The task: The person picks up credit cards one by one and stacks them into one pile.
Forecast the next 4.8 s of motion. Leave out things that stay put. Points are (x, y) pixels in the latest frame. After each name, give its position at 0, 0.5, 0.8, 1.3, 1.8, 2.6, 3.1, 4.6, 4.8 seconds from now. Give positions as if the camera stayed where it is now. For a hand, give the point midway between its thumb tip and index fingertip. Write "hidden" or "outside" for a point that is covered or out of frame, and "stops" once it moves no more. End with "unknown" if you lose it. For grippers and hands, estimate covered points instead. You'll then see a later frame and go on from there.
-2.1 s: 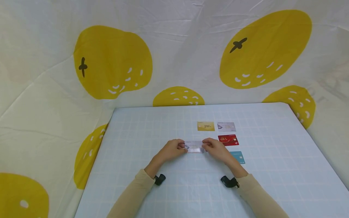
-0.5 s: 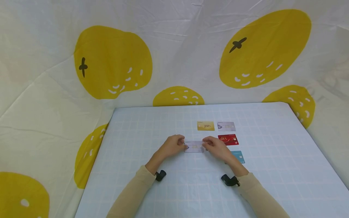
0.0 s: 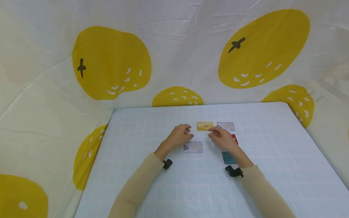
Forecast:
gold credit card: (205, 126) (205, 126) (205, 126) (205, 126) (205, 126) (205, 126) (204, 126) (199, 128) (197, 130)
left hand: (192, 132) (197, 125) (198, 125) (198, 126) (197, 126) (197, 125) (197, 125) (191, 127) (189, 129)
right hand: (209, 133) (213, 124) (213, 124) (213, 126) (212, 126) (212, 124) (211, 125) (208, 126) (207, 128)

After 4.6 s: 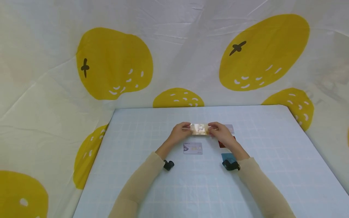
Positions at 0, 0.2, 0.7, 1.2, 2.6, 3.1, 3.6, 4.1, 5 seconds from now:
gold credit card: (200, 129) (197, 131) (194, 136) (193, 142) (193, 147) stops
left hand: (192, 128) (189, 130) (186, 135) (184, 141) (185, 147) (185, 147) (184, 148) (184, 146) (203, 132)
right hand: (209, 127) (207, 129) (205, 134) (203, 140) (201, 147) (201, 147) (201, 148) (202, 147) (221, 133)

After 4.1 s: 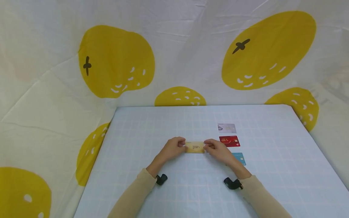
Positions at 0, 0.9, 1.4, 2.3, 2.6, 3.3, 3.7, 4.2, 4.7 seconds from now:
left hand: (186, 145) (205, 131) (213, 130) (219, 128) (219, 128) (219, 128) (219, 129) (218, 126) (214, 126)
right hand: (204, 146) (223, 132) (232, 128) (235, 127) (235, 128) (235, 127) (235, 127) (234, 126) (231, 125)

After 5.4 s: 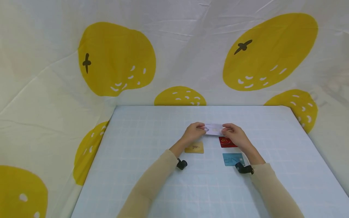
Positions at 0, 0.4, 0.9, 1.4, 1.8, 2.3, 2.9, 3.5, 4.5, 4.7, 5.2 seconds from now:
pale lavender credit card: (214, 130) (207, 132) (199, 136) (195, 139) (194, 143) (194, 145) stops
left hand: (205, 129) (198, 132) (190, 136) (185, 140) (185, 143) (185, 146) (185, 147) (185, 147) (184, 146) (185, 143) (201, 138)
right hand: (223, 128) (216, 131) (209, 135) (205, 138) (203, 141) (204, 143) (203, 145) (203, 145) (203, 145) (206, 145) (217, 140)

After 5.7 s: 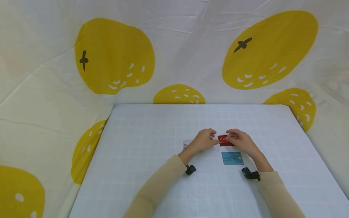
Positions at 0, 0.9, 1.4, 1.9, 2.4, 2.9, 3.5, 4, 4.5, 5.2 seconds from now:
red VIP credit card: (228, 140) (228, 140) (228, 140) (228, 141) (228, 140) (228, 139) (226, 138) (224, 137) (213, 135) (199, 139)
left hand: (218, 138) (221, 142) (221, 141) (221, 141) (221, 141) (221, 141) (222, 138) (218, 135) (205, 134) (189, 137)
right hand: (227, 136) (235, 140) (236, 141) (236, 140) (236, 140) (236, 139) (236, 137) (234, 134) (224, 132) (209, 135)

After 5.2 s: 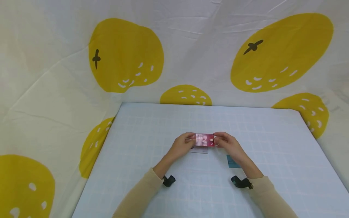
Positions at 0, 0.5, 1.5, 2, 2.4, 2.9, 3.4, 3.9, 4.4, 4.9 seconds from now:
red VIP credit card: (204, 140) (199, 143) (198, 146) stops
left hand: (195, 138) (190, 141) (190, 143) (190, 143) (190, 144) (190, 144) (199, 144) (217, 151) (232, 159) (231, 163)
right hand: (215, 137) (210, 140) (208, 145) (208, 145) (208, 144) (208, 144) (216, 144) (233, 146) (242, 154) (246, 162)

